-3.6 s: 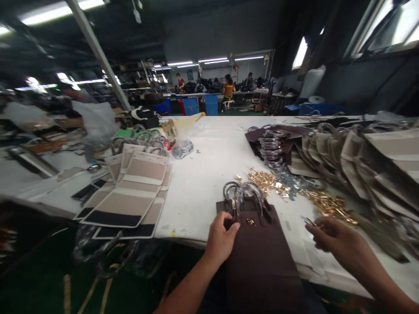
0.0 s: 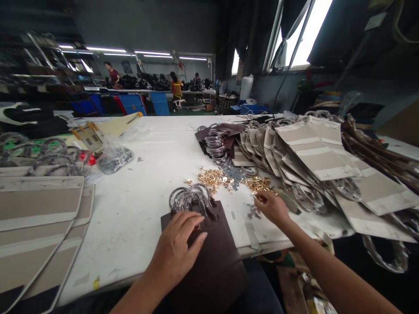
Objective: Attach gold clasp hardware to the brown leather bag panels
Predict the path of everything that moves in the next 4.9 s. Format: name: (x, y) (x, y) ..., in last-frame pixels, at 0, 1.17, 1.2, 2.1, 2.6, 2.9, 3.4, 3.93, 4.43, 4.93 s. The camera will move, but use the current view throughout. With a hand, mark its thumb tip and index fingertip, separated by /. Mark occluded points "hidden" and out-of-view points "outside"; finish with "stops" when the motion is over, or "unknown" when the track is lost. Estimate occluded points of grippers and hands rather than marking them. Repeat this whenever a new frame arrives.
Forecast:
brown leather bag panel with beige backing: (208, 257) (208, 269) (208, 269) (202, 268) (209, 270) (211, 272) (210, 274) (209, 274) (202, 288) outside
small gold strap loop: (254, 195) (225, 219) (225, 220) (222, 217) (221, 216) (222, 219) (222, 223) (221, 224) hidden hidden
left hand: (202, 230)/(205, 219) (223, 228)/(227, 213) (221, 230)/(225, 211) (227, 221)/(227, 212) (212, 233)/(209, 214) (212, 234)/(211, 216) (211, 230)/(212, 223) (215, 226)/(211, 225) (221, 237)/(217, 247) (146, 313)/(123, 273)
right hand: (256, 199)/(256, 200) (226, 223)/(224, 225) (225, 222)/(224, 225) (212, 238)/(208, 236) (222, 219)/(221, 219) (224, 224)/(220, 217) (226, 228)/(222, 221) (226, 227)/(222, 227) (227, 239)/(227, 231) (191, 271)/(217, 259)

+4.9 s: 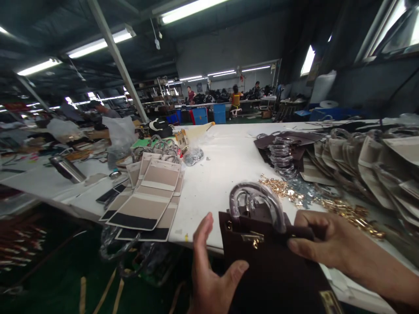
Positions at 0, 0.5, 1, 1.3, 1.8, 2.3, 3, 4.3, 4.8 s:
brown leather bag panel with beige backing: (275, 279) (173, 209) (187, 202) stops
brown leather bag panel with beige backing: hidden (270, 252) (270, 252) (268, 247) (271, 252) (261, 254) (264, 257) (266, 263) (268, 265)
gold turn-lock clasp: (257, 240) (199, 162) hidden hidden hidden hidden hidden hidden hidden
small gold strap loop: (229, 225) (179, 154) hidden hidden hidden hidden hidden hidden hidden
small gold strap loop: hidden hidden hidden (335, 234) (320, 229) (264, 228) (251, 225) (256, 232) (255, 232)
left hand: (242, 258)/(224, 226) (165, 196)/(163, 184) (215, 194)/(214, 192) (241, 211)/(238, 200) (252, 221)/(249, 221) (239, 219)/(239, 220) (240, 223)/(239, 219) (249, 233)/(250, 225) (251, 233)/(253, 225)
right hand: (289, 242)/(309, 248) (258, 175)/(259, 182) (300, 232)/(299, 229) (338, 233)/(339, 229) (317, 229)/(322, 233) (263, 229)/(264, 226) (253, 231)/(251, 223) (259, 238)/(260, 231) (259, 236)/(256, 232)

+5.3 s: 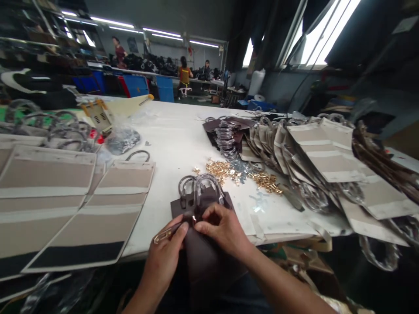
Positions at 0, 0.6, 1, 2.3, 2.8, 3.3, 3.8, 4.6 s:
brown leather bag panel with beige backing: (211, 249) (214, 235) (211, 239) (212, 244) (215, 247) stops
small gold strap loop: hidden (269, 187) (255, 202) (223, 198) (226, 208) (233, 207) (234, 211) hidden
left hand: (185, 223)/(183, 216) (196, 213)/(196, 197) (212, 211)/(210, 199) (218, 204)/(215, 198) (219, 215)/(216, 202) (220, 214)/(219, 202) (224, 213)/(226, 206) (227, 212)/(226, 212)
right hand: (197, 225)/(206, 221) (269, 189)/(270, 189) (261, 198)/(257, 201) (223, 201)/(223, 200) (228, 210)/(225, 207) (234, 210)/(232, 208) (236, 214)/(234, 211) (233, 213)/(234, 201)

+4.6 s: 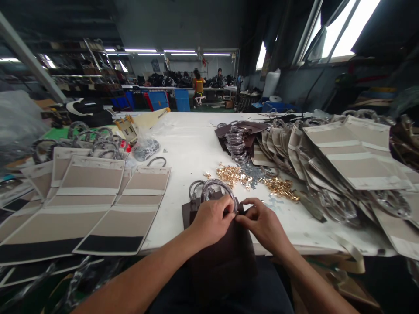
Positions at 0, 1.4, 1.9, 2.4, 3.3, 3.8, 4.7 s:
gold turn-lock clasp: hidden (216, 225) (217, 239) (216, 239) (221, 247) (217, 236) (218, 213)
left hand: (232, 214)/(230, 215) (221, 230)/(220, 215) (218, 247)/(216, 217) (216, 244)/(219, 235) (218, 251)/(224, 243) (208, 244)/(205, 222) (198, 218)/(200, 213)
right hand: (239, 216)/(240, 205) (223, 238)/(217, 229) (222, 238)/(226, 244) (220, 242)/(224, 242) (227, 240)/(226, 248) (220, 240)/(218, 234) (220, 215)/(218, 211)

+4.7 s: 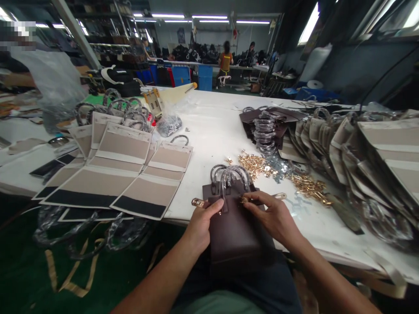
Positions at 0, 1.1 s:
left hand: (224, 201)/(223, 196) (223, 195)/(236, 199)
right hand: (247, 202)/(244, 198) (244, 207)/(237, 203)

